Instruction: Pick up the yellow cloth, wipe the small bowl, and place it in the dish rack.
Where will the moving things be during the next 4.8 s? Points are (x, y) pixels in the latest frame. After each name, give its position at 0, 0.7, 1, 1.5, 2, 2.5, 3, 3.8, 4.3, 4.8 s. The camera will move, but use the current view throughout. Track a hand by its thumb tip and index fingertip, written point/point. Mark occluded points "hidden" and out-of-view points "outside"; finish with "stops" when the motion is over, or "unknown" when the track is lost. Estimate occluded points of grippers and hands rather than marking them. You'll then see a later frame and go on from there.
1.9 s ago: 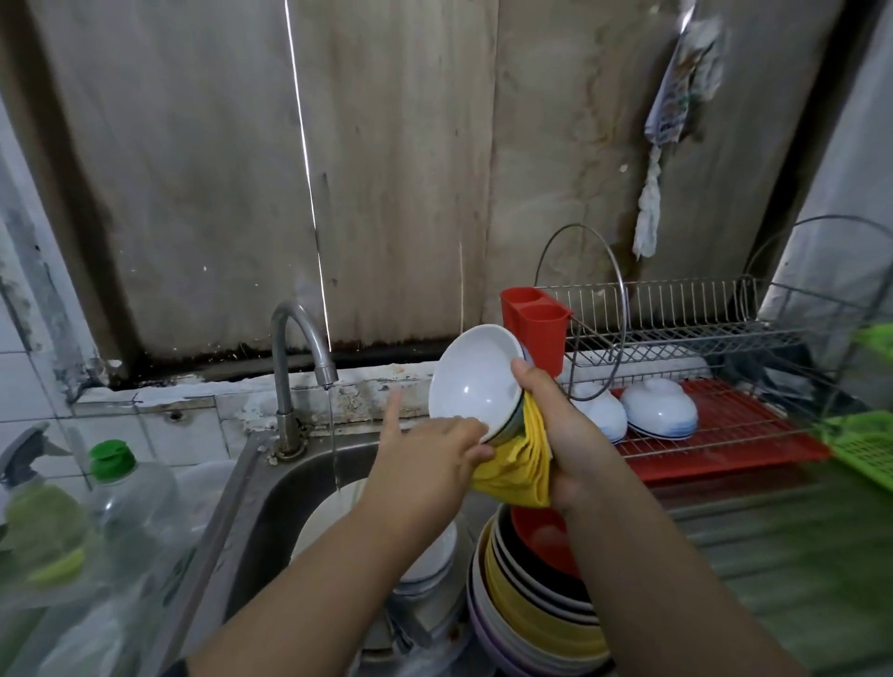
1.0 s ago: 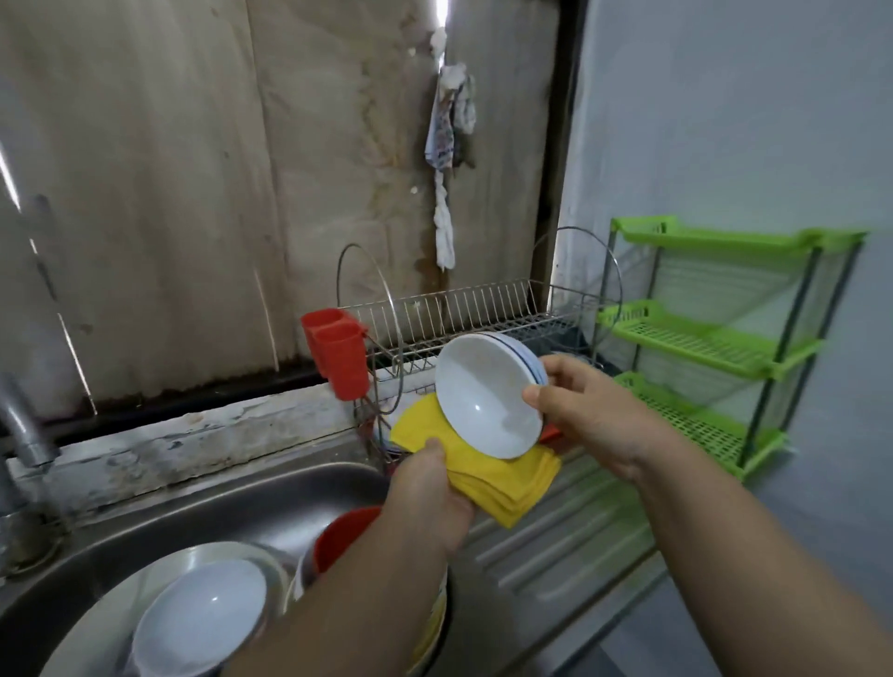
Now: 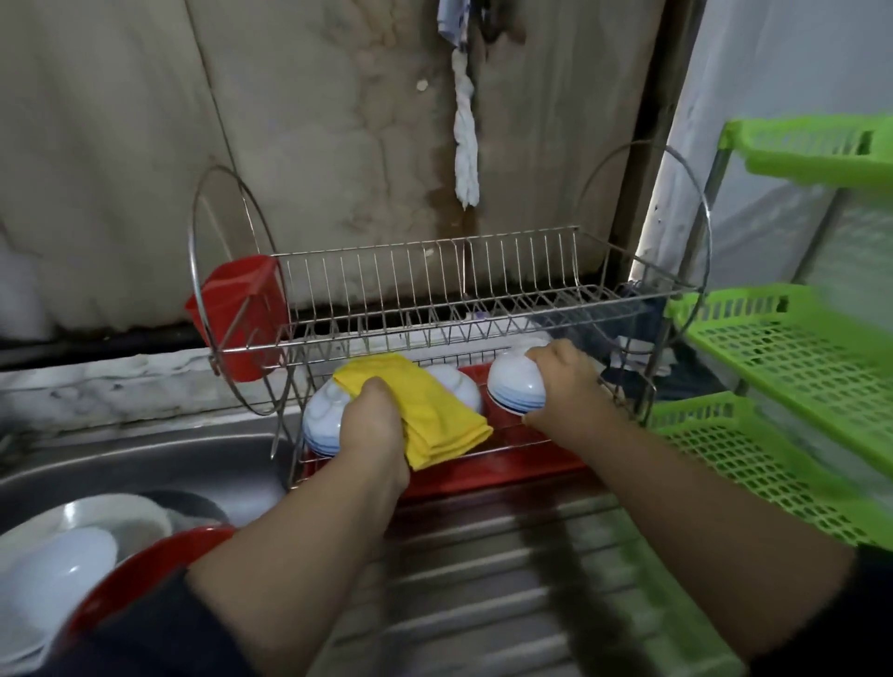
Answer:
yellow cloth: (419, 408) (435, 415) (441, 425) (345, 519) (79, 528) (54, 548) (26, 551) outside outside outside
small white bowl with blue stripes: (53, 579) (53, 579) (53, 579) (53, 579) (53, 579) (79, 581) (23, 535) outside outside outside
left hand: (385, 382)/(398, 388) (397, 387)/(415, 388) (399, 396)/(414, 396) (301, 456)/(302, 480) outside/(43, 509) outside/(4, 586) outside outside outside outside
right hand: (524, 417)/(527, 349) (533, 416)/(520, 363) (507, 389)/(504, 362) (356, 472)/(321, 487) (80, 532)/(88, 488) (35, 552)/(85, 512) (22, 541)/(48, 510) outside (15, 517)/outside outside

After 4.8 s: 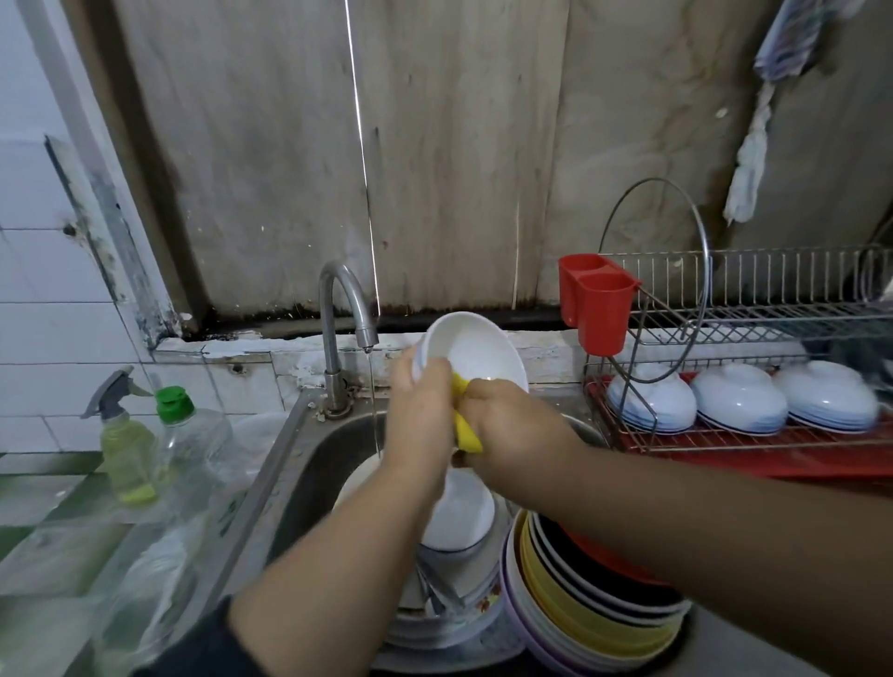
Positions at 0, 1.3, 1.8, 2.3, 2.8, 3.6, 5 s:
yellow cloth: (465, 426) (514, 434) (530, 404) (505, 421) (490, 424) (510, 427) (510, 442)
small white bowl with blue stripes: (472, 359) (471, 385) (438, 416) (430, 415) (457, 440) (465, 372) (501, 352)
left hand: (450, 357)/(453, 356) (385, 380)/(432, 398) (387, 366)/(419, 373) (399, 356)/(402, 369) (403, 367)/(437, 386) (393, 322)/(430, 348) (436, 393)/(487, 385)
right hand: (458, 437)/(436, 405) (474, 395)/(471, 399) (500, 381)/(506, 396) (499, 420)/(493, 435) (445, 353)/(433, 357) (494, 356)/(463, 351) (522, 348)/(518, 358)

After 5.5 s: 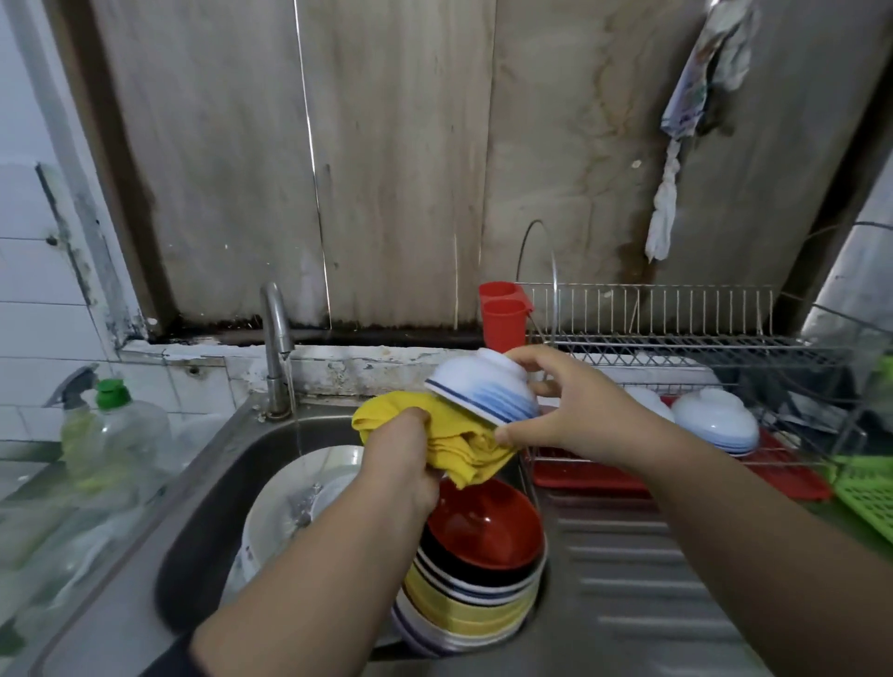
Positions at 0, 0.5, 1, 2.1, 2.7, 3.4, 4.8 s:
yellow cloth: (440, 436) (523, 447) (474, 422) (500, 443) (432, 435) (414, 455) (373, 413)
small white bowl with blue stripes: (483, 387) (581, 415) (558, 405) stops
small white bowl with blue stripes: (335, 494) (335, 494) (335, 494) (335, 494) (335, 494) (363, 511) (363, 416)
left hand: (435, 416)/(447, 405) (498, 432)/(507, 434) (485, 453)/(464, 436) (478, 427)/(489, 434) (399, 379)/(402, 402) (330, 520)/(320, 508) (343, 367)/(362, 382)
right hand: (493, 435)/(495, 358) (614, 462)/(605, 378) (602, 438)/(582, 383) (563, 422)/(546, 398) (431, 419)/(413, 418) (412, 436)/(421, 438) (407, 465)/(372, 428)

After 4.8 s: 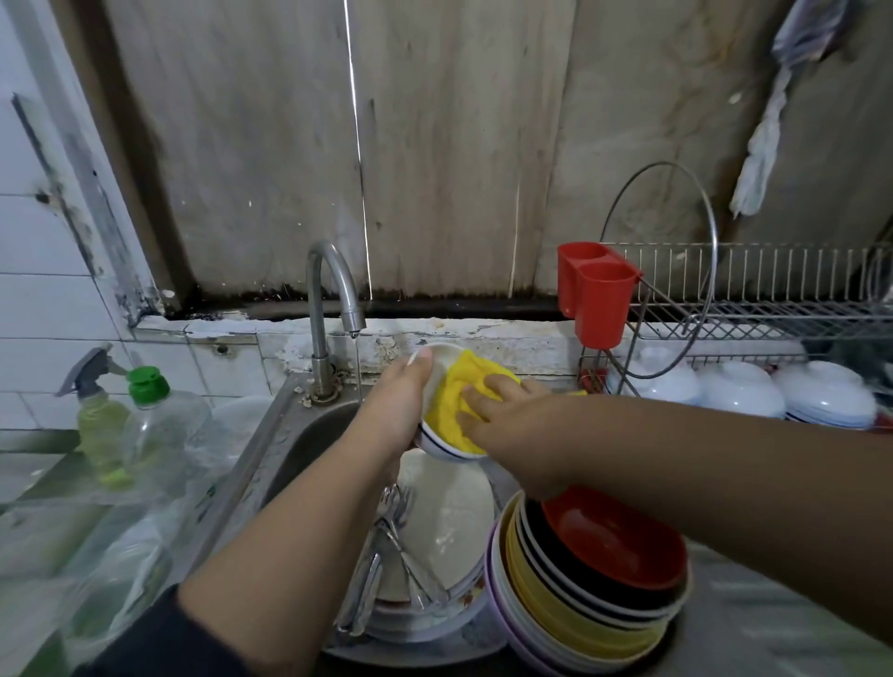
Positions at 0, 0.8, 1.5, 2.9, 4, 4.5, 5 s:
yellow cloth: (460, 398) (477, 416) (497, 386) (518, 344) (533, 393) (517, 390) (513, 390)
small white bowl with blue stripes: (453, 402) (483, 343) (468, 338) (432, 394) (466, 363) (498, 322) (478, 327)
left hand: (427, 344)/(441, 360) (465, 351)/(459, 325) (456, 296)/(456, 315) (374, 329)/(407, 346) (402, 278)/(438, 305) (481, 366)/(500, 370) (473, 377)/(475, 394)
right hand: (510, 458)/(457, 414) (463, 427)/(451, 408) (459, 404)/(467, 396) (489, 308)/(467, 322) (513, 329)/(505, 327) (504, 325)/(463, 324) (487, 297)/(473, 326)

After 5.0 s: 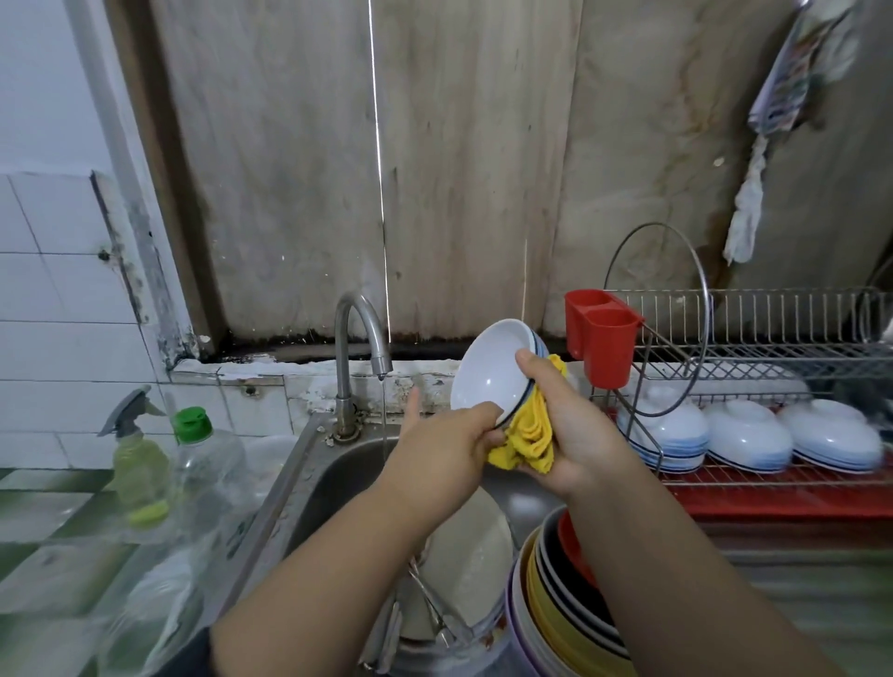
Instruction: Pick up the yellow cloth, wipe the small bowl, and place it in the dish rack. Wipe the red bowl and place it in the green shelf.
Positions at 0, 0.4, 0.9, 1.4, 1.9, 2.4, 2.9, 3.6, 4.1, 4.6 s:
yellow cloth: (530, 430) (535, 426) (746, 491) (870, 521) (755, 461) (714, 438) (726, 438) (848, 551) (752, 533) (698, 568)
small white bowl with blue stripes: (498, 373) (507, 338) (745, 377) outside (802, 435) (731, 423) (732, 420) (747, 422) stops
left hand: (493, 418)/(496, 434) (498, 405)/(529, 402) (660, 434)/(703, 422) (812, 475)/(825, 481) (732, 419)/(720, 421) (682, 411)/(672, 414) (690, 414)/(688, 415) (762, 493)/(743, 511) (585, 521)/(554, 497) (577, 570)/(536, 536)
right hand: (505, 346)/(490, 371) (549, 335)/(525, 341) (842, 384)/(793, 387) outside (850, 488)/(835, 403) (770, 461)/(752, 398) (775, 441)/(752, 395) (857, 519)/(844, 522) (770, 519)/(736, 507) (720, 563)/(696, 541)

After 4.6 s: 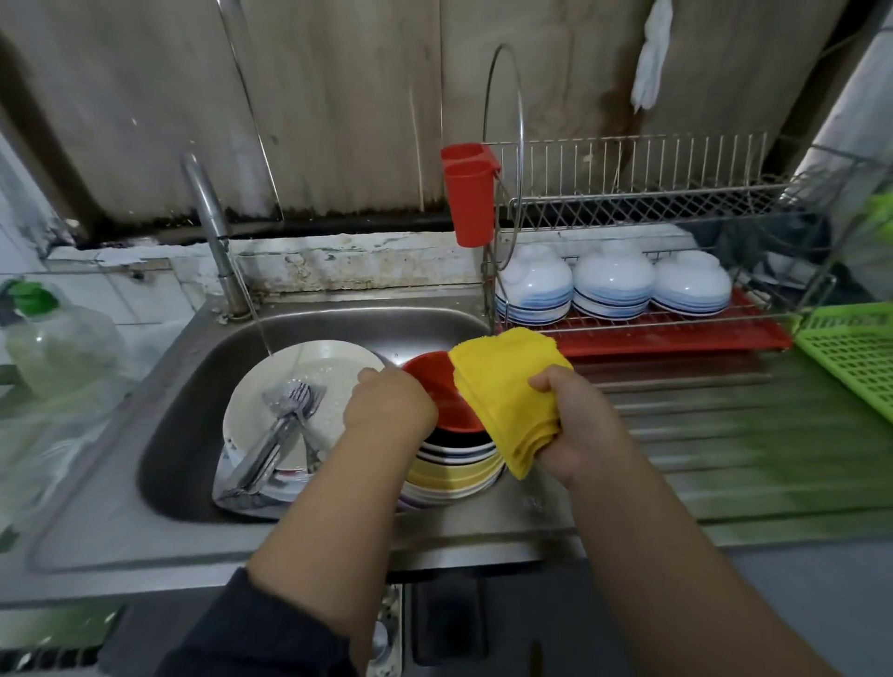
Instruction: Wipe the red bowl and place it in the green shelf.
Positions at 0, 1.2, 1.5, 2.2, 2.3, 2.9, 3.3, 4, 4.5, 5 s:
yellow cloth: (509, 391) (512, 340) (503, 306) (370, 300) (394, 340) (406, 256) (415, 286) (421, 262) (440, 224) (408, 249)
red bowl with black outside: (444, 395) (427, 328) (396, 304) (408, 260) (395, 279) (387, 211) (415, 201) (411, 147) (428, 166) (401, 184)
left hand: (410, 400)/(387, 379) (409, 320)/(413, 326) (371, 270)/(383, 287) (340, 192)/(383, 222) (349, 197)/(379, 220) (340, 137)/(352, 149) (385, 175)/(361, 146) (395, 143)/(356, 128) (404, 145)/(381, 155) (365, 154)/(387, 175)
right hand: (522, 383)/(517, 371) (526, 327)/(509, 314) (503, 280)/(488, 277) (331, 279)/(312, 270) (373, 330)/(379, 329) (477, 313)/(391, 281) (416, 322)/(393, 294) (415, 293)/(404, 273) (472, 263)/(441, 259) (448, 300)/(423, 291)

